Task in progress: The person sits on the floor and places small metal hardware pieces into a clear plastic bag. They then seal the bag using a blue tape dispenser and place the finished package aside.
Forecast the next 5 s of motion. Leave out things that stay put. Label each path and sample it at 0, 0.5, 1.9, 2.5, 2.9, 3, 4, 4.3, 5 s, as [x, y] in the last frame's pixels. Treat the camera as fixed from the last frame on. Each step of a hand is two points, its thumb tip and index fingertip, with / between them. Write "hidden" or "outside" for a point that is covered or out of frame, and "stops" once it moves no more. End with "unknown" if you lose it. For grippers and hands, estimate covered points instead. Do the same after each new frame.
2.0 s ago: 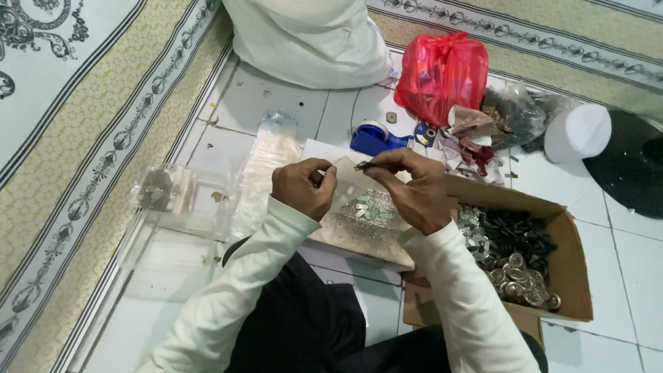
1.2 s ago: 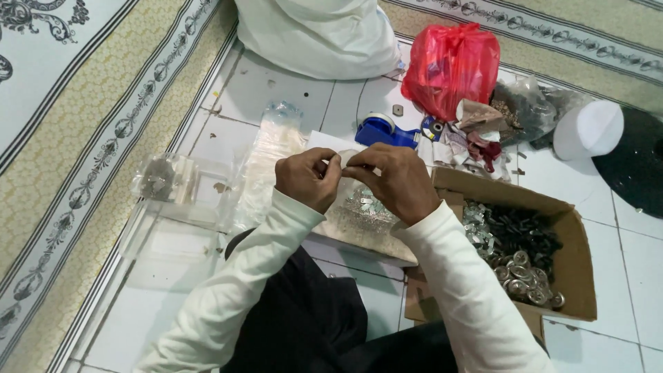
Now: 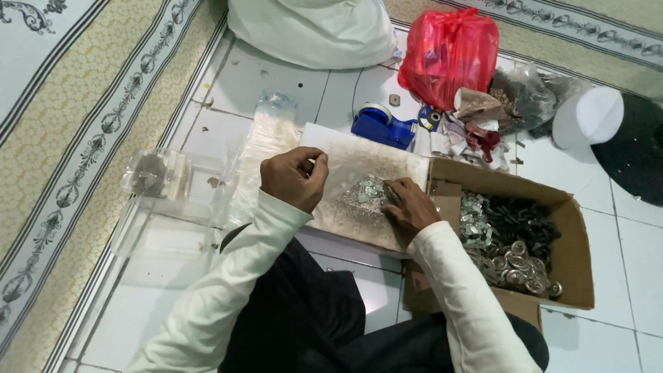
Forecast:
pinch of small metal plates: hidden hidden [391, 157] [340, 169] hidden hidden hidden hidden hidden
right hand: [385, 206]/[382, 182] [377, 199]/[375, 191] [381, 165]/[387, 150] [344, 168]/[344, 161] [361, 157]/[350, 153] [402, 149]/[400, 140] [392, 212]/[389, 205] [375, 203]/[374, 190] [369, 198]/[374, 195]

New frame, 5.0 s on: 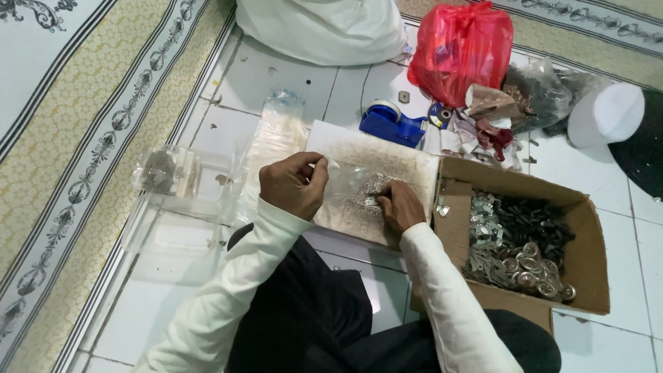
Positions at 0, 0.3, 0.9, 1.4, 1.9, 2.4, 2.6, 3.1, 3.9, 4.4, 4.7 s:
clear plastic bag: [347, 181] [351, 182] [357, 185] [349, 195] [356, 180] [355, 177] [355, 179] [355, 180] [352, 184] stops
pinch of small metal plates: hidden [390, 188] [372, 166] [348, 169] hidden hidden hidden hidden hidden hidden hidden
left hand: [322, 161]/[325, 162] [324, 161]/[330, 162] [337, 160]/[339, 161] [337, 159]/[340, 159] [333, 155]/[336, 156] [333, 154]/[336, 156] [333, 155]/[336, 155] [332, 156]/[336, 158] [331, 157]/[333, 159] [323, 159]/[326, 159] [326, 161]/[328, 162]
right hand: [378, 200]/[382, 196] [391, 193]/[396, 188] [382, 174]/[382, 165] [355, 176]/[355, 171] [406, 146]/[401, 137] [375, 199]/[375, 187] [378, 197]/[378, 187] [395, 182]/[395, 173] [374, 155]/[361, 154] [350, 196]/[358, 175] [355, 195]/[358, 181]

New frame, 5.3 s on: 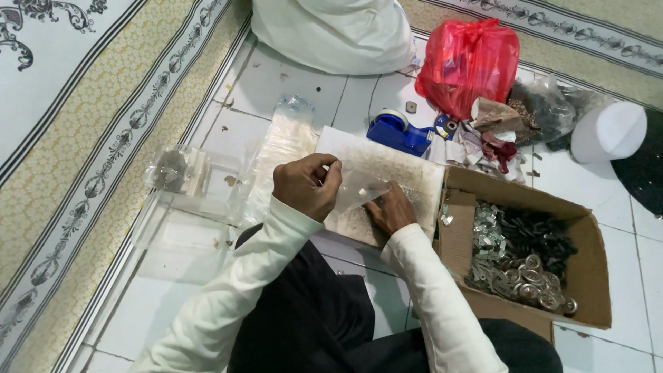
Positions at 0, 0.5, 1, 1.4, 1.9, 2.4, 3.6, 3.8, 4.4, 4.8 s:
clear plastic bag: [358, 185] [355, 188] [357, 189] [358, 188] [356, 187] [361, 189] [355, 206] [370, 218] [390, 217] [397, 207]
left hand: [336, 163]/[339, 166] [332, 165]/[334, 167] [334, 165]/[337, 166] [334, 166]/[336, 168] [331, 164]/[335, 166] [340, 166]/[342, 167] [340, 158]/[342, 150] [357, 170]/[353, 139] [380, 172]/[381, 173] [382, 182]/[379, 183]
right hand: [367, 203]/[373, 187] [384, 197]/[382, 193] [388, 197]/[386, 187] [369, 203]/[377, 200] [372, 206]/[380, 199] [403, 184]/[407, 181] [367, 190]/[366, 185] [377, 196]/[375, 198] [422, 220]/[421, 219] [423, 203]/[433, 200]

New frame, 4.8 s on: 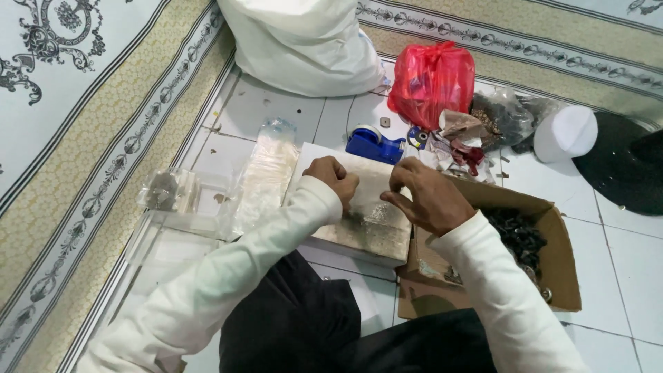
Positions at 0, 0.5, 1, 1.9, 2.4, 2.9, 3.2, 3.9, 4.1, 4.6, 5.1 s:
clear plastic bag: [365, 202] [363, 201] [364, 203] [368, 146] [351, 211] [353, 214] [349, 211] [350, 216] [349, 216] [353, 202] [353, 202]
left hand: [350, 181]/[348, 182] [350, 168]/[350, 171] [361, 203]/[360, 155] [349, 132]/[352, 128] [321, 238]/[327, 234] [356, 200]/[360, 179] [341, 205]/[352, 183] [313, 248]/[335, 227] [321, 241]/[334, 228] [332, 222]/[323, 222] [331, 226]/[321, 225]
right hand: [386, 196]/[395, 193] [395, 190]/[394, 188] [398, 192]/[392, 184] [392, 145]/[391, 142] [363, 263]/[361, 255] [356, 207]/[358, 183] [362, 213]/[366, 188] [367, 267]/[354, 234] [366, 257]/[356, 235] [367, 235]/[374, 210] [363, 233]/[375, 208]

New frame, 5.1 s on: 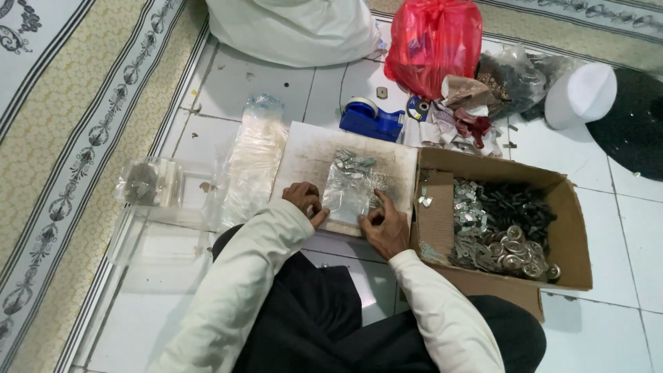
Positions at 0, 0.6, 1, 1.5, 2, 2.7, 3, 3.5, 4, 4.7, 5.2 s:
left hand: [327, 212]/[316, 211] [328, 213]/[321, 203] [330, 222]/[329, 216] [332, 216]/[330, 214] [328, 212]/[328, 213] [328, 210]/[329, 206] [324, 210]/[330, 214] [332, 211]/[331, 211] stops
right hand: [361, 220]/[373, 192] [360, 222]/[362, 196] [353, 222]/[357, 212] [351, 225]/[355, 215] [366, 223]/[356, 212] [361, 218]/[358, 212] [361, 218]/[356, 217] [352, 221]/[353, 216] [358, 215]/[358, 215] [360, 215]/[358, 208] [355, 219]/[355, 211]

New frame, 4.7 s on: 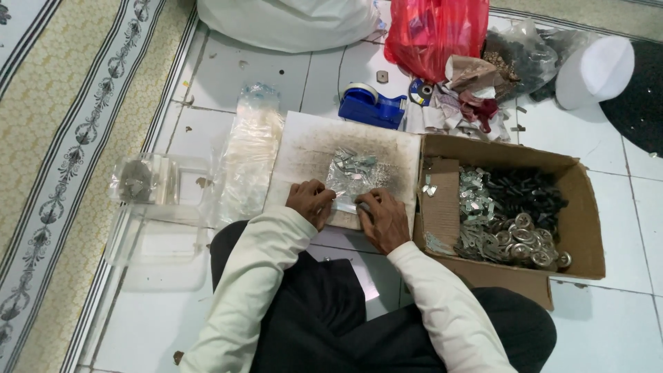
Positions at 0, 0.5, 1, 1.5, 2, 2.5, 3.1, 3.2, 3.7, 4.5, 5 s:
left hand: [331, 203]/[332, 199] [332, 204]/[332, 200] [332, 202]/[332, 198] [331, 200]/[334, 194] [334, 197]/[333, 191] [336, 194]/[330, 188] [340, 203]/[340, 205] [342, 209]/[341, 209] [355, 224]/[359, 201] stops
right hand: [360, 209]/[358, 202] [355, 213]/[355, 205] [359, 208]/[359, 205] [360, 206]/[360, 204] [361, 203]/[364, 201] [361, 201]/[366, 199] [365, 203]/[361, 201] [367, 204]/[360, 202] [399, 163]/[398, 159] [397, 101]/[395, 102] [397, 91]/[396, 95]

